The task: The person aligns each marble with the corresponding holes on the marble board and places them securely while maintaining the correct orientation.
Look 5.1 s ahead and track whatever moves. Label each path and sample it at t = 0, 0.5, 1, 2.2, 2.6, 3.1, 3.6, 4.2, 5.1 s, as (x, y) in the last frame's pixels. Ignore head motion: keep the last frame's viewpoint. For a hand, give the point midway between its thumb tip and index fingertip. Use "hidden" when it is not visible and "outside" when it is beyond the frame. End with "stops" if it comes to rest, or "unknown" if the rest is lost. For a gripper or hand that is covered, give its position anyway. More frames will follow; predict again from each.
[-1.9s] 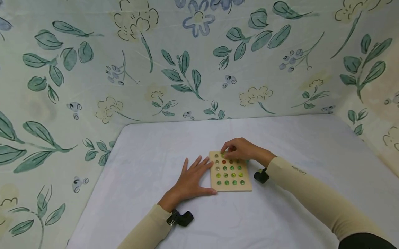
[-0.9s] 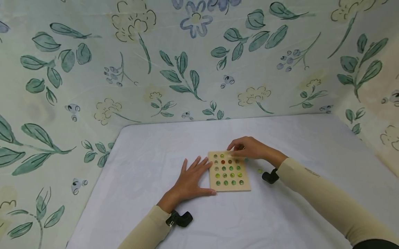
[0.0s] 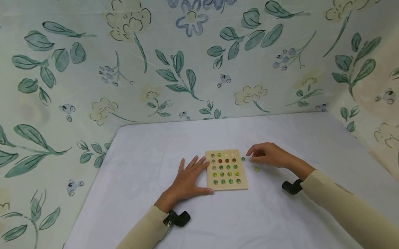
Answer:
yellow-green glass marble: (257, 169) (257, 169) (257, 169) (257, 170) (257, 169) (257, 169) (254, 164) (243, 158) (232, 152)
right hand: (253, 159) (257, 164) (260, 169) (260, 170) (260, 171) (260, 170) (257, 166) (247, 159) (235, 154)

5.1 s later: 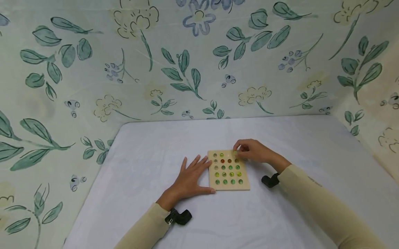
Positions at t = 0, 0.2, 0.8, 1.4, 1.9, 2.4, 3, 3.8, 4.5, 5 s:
right hand: (238, 154) (237, 154) (232, 155) (231, 155) (231, 155) (233, 155) (241, 156) (248, 159) stops

